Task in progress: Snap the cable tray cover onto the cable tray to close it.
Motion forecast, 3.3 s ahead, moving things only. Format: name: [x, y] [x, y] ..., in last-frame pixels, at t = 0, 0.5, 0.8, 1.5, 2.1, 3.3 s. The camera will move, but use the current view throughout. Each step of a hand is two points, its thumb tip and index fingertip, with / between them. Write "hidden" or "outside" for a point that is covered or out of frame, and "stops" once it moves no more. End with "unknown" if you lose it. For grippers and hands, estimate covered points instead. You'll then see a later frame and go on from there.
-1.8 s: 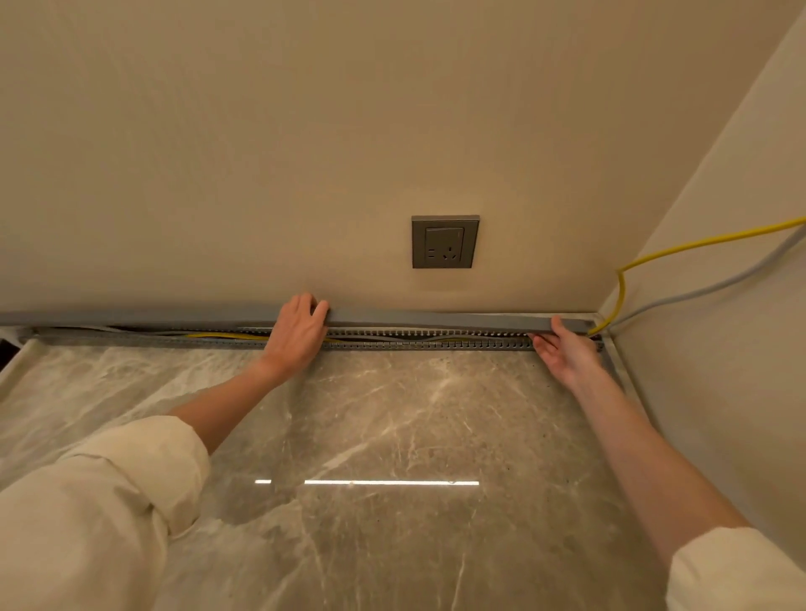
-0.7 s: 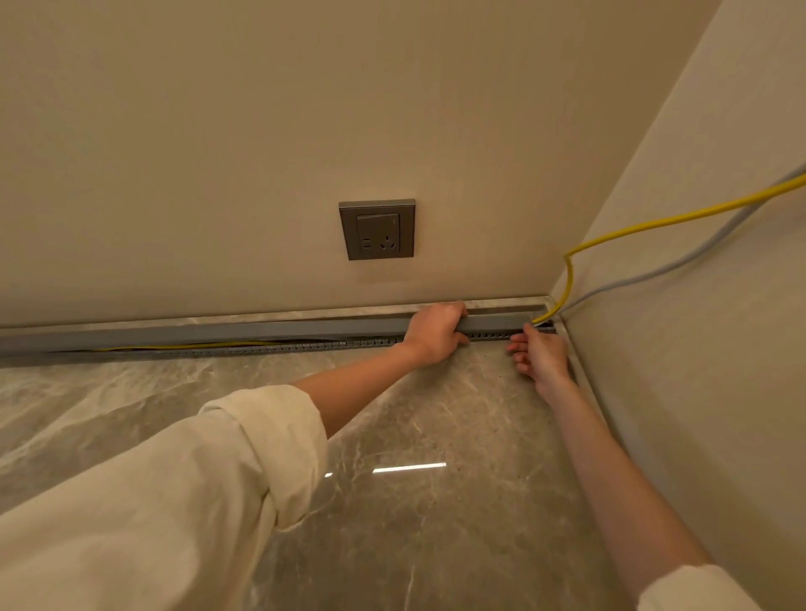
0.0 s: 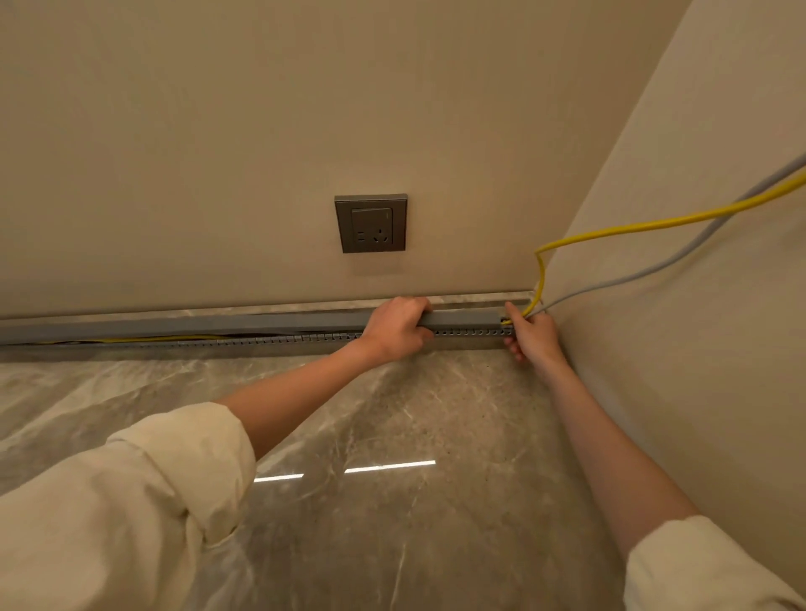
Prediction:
gray cable tray cover: [227, 325] [230, 318] [229, 317] [227, 321] [242, 320] [242, 317]
left hand: [429, 331]/[427, 318] [424, 319]/[420, 303] [425, 319]/[420, 303] [426, 325]/[421, 302] [457, 322]/[453, 308] [439, 322]/[451, 288]
right hand: [508, 303]/[505, 325] [529, 297]/[511, 310] [534, 296]/[509, 306] [537, 293]/[523, 291] [537, 289]/[518, 276] [564, 271]/[533, 302]

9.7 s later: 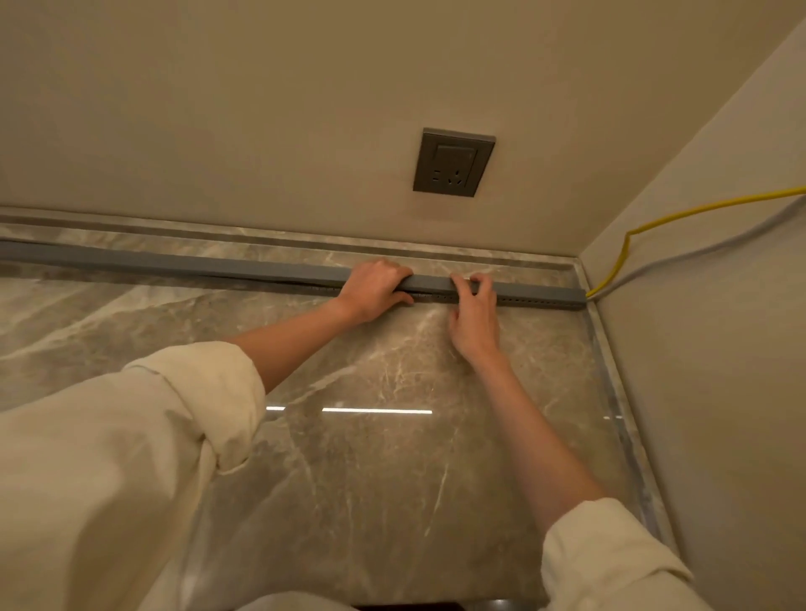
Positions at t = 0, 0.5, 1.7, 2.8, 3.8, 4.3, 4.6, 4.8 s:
gray cable tray cover: [292, 273] [297, 272] [271, 268] [204, 258] stops
gray slotted cable tray: [292, 287] [296, 287] [275, 282] [203, 272] stops
left hand: [414, 296]/[405, 279] [263, 287]/[261, 260] [101, 269]/[107, 243] outside/[10, 236] [2, 243]/[18, 225] [2, 243]/[16, 226] outside outside
right hand: [457, 308]/[456, 276] [450, 304]/[456, 282] [195, 270]/[207, 261] [61, 245]/[75, 234] [59, 258]/[71, 238] [16, 258]/[56, 240] [22, 257]/[54, 243] [22, 256]/[46, 238]

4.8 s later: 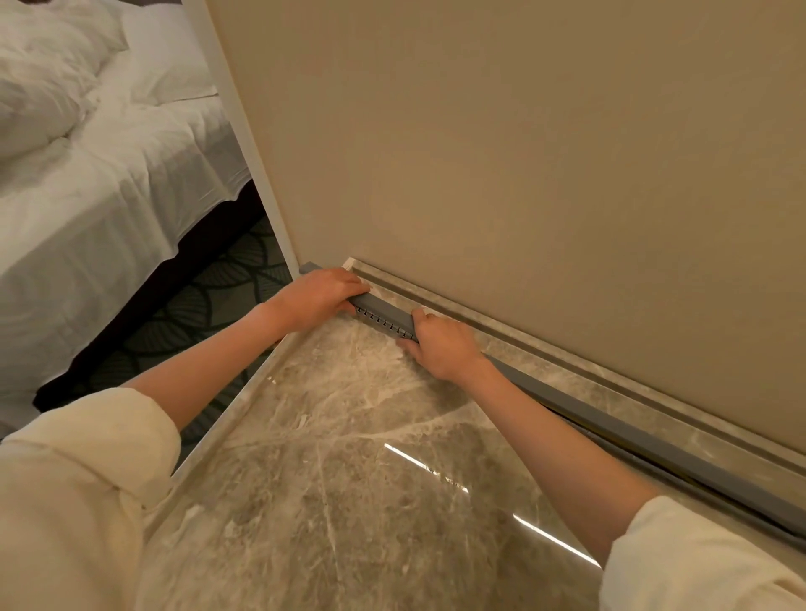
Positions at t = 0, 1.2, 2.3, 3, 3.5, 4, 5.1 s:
gray cable tray cover: [563, 402] [555, 403] [543, 411] [547, 424] [548, 425] [587, 436] [621, 460]
gray slotted cable tray: [562, 417] [553, 409] [538, 428] [547, 437] [545, 441] [602, 460] [617, 475]
left hand: [355, 306]/[366, 289] [324, 299]/[331, 283] [319, 313]/[329, 294] [323, 332]/[312, 322] [329, 333]/[309, 323] [328, 321]/[321, 315] [591, 457]/[575, 427]
right hand: [399, 334]/[415, 319] [376, 330]/[380, 321] [356, 328]/[360, 323] [346, 340]/[359, 336] [350, 341]/[359, 337] [474, 402]/[501, 397] [633, 484]/[651, 466]

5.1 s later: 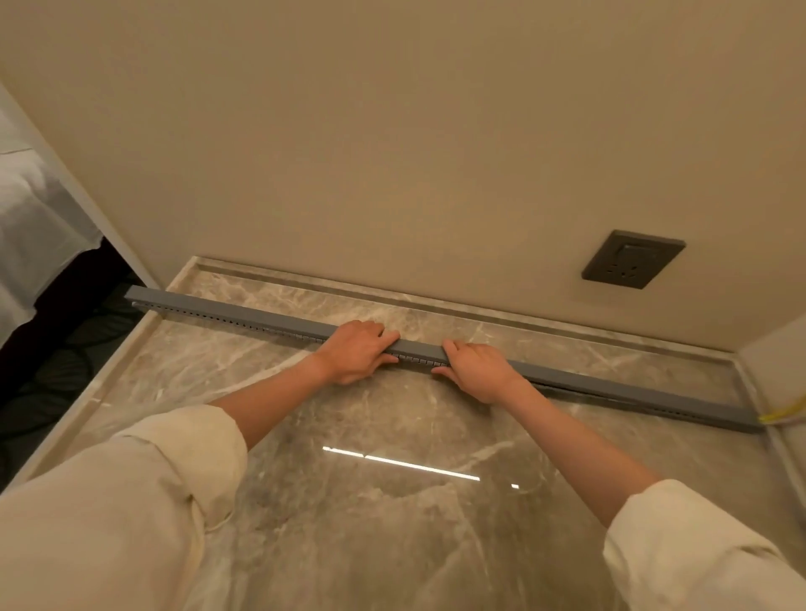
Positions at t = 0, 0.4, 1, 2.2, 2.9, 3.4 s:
gray cable tray cover: [422, 352] [427, 357] [445, 347] [446, 319] [452, 310] [452, 313]
gray slotted cable tray: [422, 363] [425, 368] [445, 334] [446, 307] [452, 301] [453, 302]
left hand: [398, 354]/[389, 339] [401, 361]/[388, 343] [411, 331]/[407, 324] [384, 306]/[377, 292] [389, 299]/[378, 292] [408, 313]/[396, 290]
right hand: [431, 364]/[447, 351] [431, 369]/[445, 356] [450, 352]/[473, 340] [500, 330]/[507, 315] [518, 323]/[529, 311] [526, 336]/[538, 311]

